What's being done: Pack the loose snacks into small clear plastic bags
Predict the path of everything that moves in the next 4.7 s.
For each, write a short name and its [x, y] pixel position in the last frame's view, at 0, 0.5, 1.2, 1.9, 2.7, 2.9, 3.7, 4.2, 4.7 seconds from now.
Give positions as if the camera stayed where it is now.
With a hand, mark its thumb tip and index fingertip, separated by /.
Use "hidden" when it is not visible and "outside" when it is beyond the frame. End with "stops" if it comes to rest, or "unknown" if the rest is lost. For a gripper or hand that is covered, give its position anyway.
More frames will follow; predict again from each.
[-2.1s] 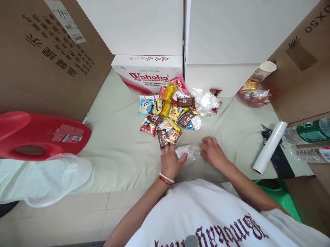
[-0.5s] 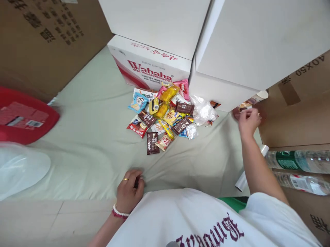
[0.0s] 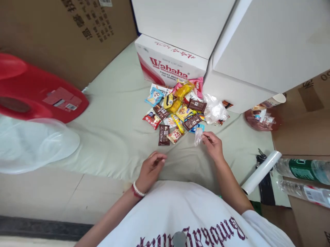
clear plastic film sheet: [199, 137] [191, 149] [188, 147] [187, 153] [185, 150] [183, 151] [184, 147] [183, 150] [190, 150]
left hand: [166, 159]/[167, 159] [189, 154]/[191, 156] [176, 150]/[174, 155] [181, 157]/[181, 156] [170, 159]/[167, 158] [167, 156]/[165, 152] [183, 159]/[183, 161] [184, 151]/[183, 146] [181, 137]/[179, 138]
right hand: [203, 136]/[200, 134] [199, 151]/[196, 148] [200, 157]/[198, 157] [195, 152]/[194, 154] [197, 149]/[196, 152] [196, 149]/[196, 151] [195, 162]/[195, 158] [193, 161]/[191, 161] [206, 161]/[204, 161]

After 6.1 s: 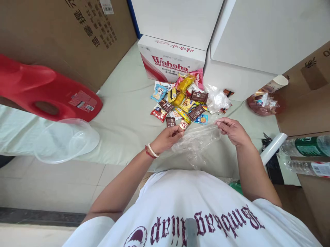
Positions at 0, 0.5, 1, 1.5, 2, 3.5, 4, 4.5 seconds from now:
clear plastic film sheet: [197, 143] [191, 143] [189, 144] [216, 130] [232, 142] [198, 147] [200, 143] [202, 146]
left hand: [187, 134]/[181, 137] [177, 127]/[173, 133] [162, 120]/[159, 124] [184, 128]/[181, 129] [218, 149]/[218, 149] [169, 132]/[166, 129] [185, 147]/[185, 136] [184, 159]/[185, 143]
right hand: [217, 122]/[216, 122] [205, 132]/[206, 133] [212, 134]/[213, 134] [214, 142]/[214, 146] [204, 148]/[203, 147] [223, 140]/[222, 137] [199, 162]/[192, 159] [191, 87]/[187, 82]

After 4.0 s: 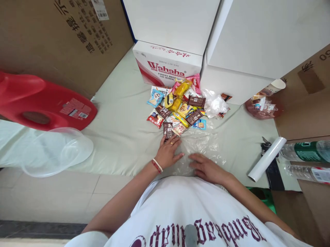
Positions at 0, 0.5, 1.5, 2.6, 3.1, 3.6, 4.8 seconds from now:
clear plastic film sheet: [199, 150] [200, 152] [193, 155] [195, 148] [195, 147] [194, 146] [196, 151]
golden yellow snack packet: [183, 89] [182, 87] [192, 150] [192, 150] [191, 149] [191, 150] [196, 151]
left hand: [183, 153]/[183, 142] [182, 166]/[183, 149] [164, 178]/[175, 173] [170, 142]/[170, 145] [183, 152]/[188, 143] [182, 144]/[181, 144] [194, 151]/[198, 150]
right hand: [197, 170]/[190, 167] [189, 92]/[184, 87] [209, 173]/[203, 169] [191, 134]/[191, 130] unknown

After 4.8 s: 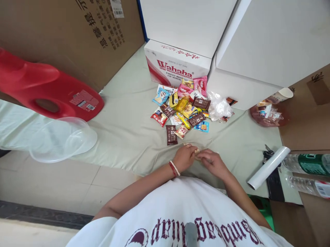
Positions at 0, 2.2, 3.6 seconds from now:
clear plastic film sheet: [196, 152] [268, 106] [268, 106]
golden yellow snack packet: [196, 152] [267, 105] [267, 105]
left hand: [194, 153]/[199, 152] [159, 156]/[163, 155] [191, 145]/[188, 147]
right hand: [201, 158]/[195, 155] [294, 91]/[287, 93] [196, 148]/[194, 141]

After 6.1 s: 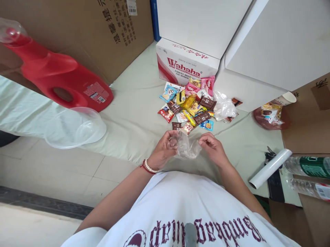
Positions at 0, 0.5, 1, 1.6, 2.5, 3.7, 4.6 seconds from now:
clear plastic film sheet: [187, 146] [190, 144] [193, 143] [194, 143] [194, 152] [194, 152] [187, 149]
golden yellow snack packet: [188, 102] [188, 102] [188, 102] [188, 102] [188, 102] [200, 132] [188, 146]
left hand: [182, 153]/[178, 135] [183, 153]/[181, 135] [173, 134]/[170, 132] [180, 138]/[175, 146] [177, 147]/[175, 134] [174, 152]/[173, 138] [166, 156]/[167, 160]
right hand: [200, 142]/[198, 144] [201, 140]/[201, 141] [220, 138]/[221, 139] [213, 136]/[215, 139] [222, 158]/[224, 152] [200, 135]/[201, 130] [204, 160]/[201, 162]

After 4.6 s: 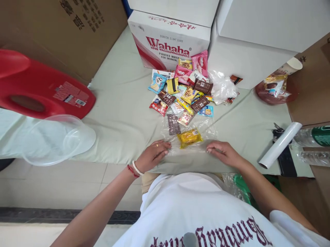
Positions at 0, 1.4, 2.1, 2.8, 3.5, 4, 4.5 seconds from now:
clear plastic film sheet: [189, 141] [191, 138] [198, 136] [187, 134] [196, 133] [313, 86] [288, 87]
golden yellow snack packet: [189, 138] [189, 138] [193, 133] [188, 134] [199, 132] [314, 84] [288, 85]
left hand: [167, 152]/[169, 156] [165, 136]/[169, 134] [192, 139]/[193, 137] [184, 133]/[179, 127] [202, 135]/[203, 133] [165, 153]/[165, 149] [165, 151]/[168, 148]
right hand: [209, 149]/[206, 152] [192, 149]/[189, 154] [208, 135]/[210, 128] [196, 130]/[191, 130] [202, 141]/[198, 132] [318, 85]/outside [303, 78]/[304, 76]

